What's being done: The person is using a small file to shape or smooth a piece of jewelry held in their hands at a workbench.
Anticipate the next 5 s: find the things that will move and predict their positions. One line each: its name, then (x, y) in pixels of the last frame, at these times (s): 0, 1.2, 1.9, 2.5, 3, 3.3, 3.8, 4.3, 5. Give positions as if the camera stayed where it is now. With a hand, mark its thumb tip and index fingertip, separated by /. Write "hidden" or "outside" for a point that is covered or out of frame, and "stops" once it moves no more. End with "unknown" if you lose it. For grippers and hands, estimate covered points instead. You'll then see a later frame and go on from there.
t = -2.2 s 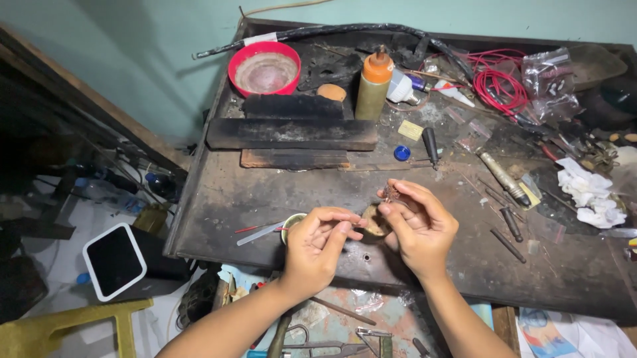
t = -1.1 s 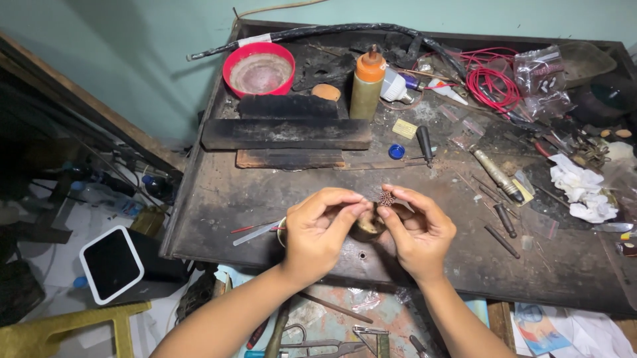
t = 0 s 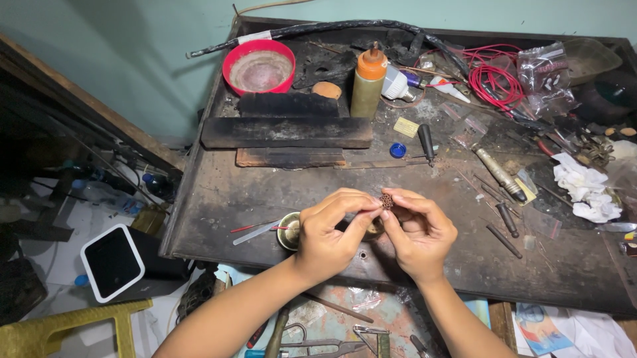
small ornate copper ring: (386, 202) (383, 202) (377, 203) (378, 203) (375, 203) stops
left hand: (375, 205)/(375, 209) (370, 205)/(368, 208) (354, 205)/(349, 205) (351, 198)/(349, 199) (360, 206)/(359, 208) (360, 205)/(360, 208) (361, 207)/(361, 211) stops
right hand: (384, 211)/(396, 200) (384, 212)/(394, 197) (378, 212)/(389, 197) (380, 211)/(389, 196) (376, 212)/(386, 198) (376, 212)/(386, 200) (376, 211)/(386, 202) (375, 212)/(385, 203) (373, 213)/(381, 205)

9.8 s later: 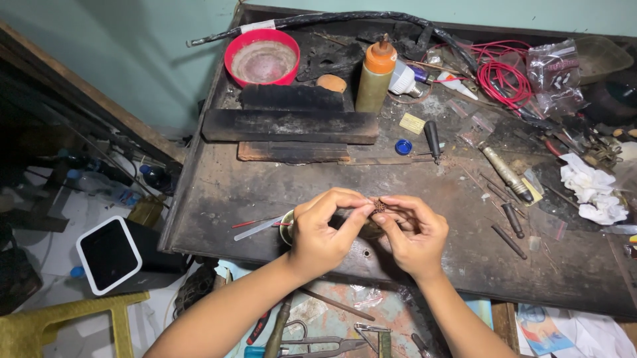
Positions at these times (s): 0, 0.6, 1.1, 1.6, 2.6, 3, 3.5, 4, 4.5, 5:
left hand: (368, 202)/(365, 207) (370, 204)/(365, 207) (363, 198)/(357, 201) (365, 200)/(360, 201) (372, 207)/(366, 211) (371, 208)/(360, 215) (372, 210)/(359, 220) (373, 210)/(361, 221) (373, 209)/(369, 213) (367, 203)/(367, 207)

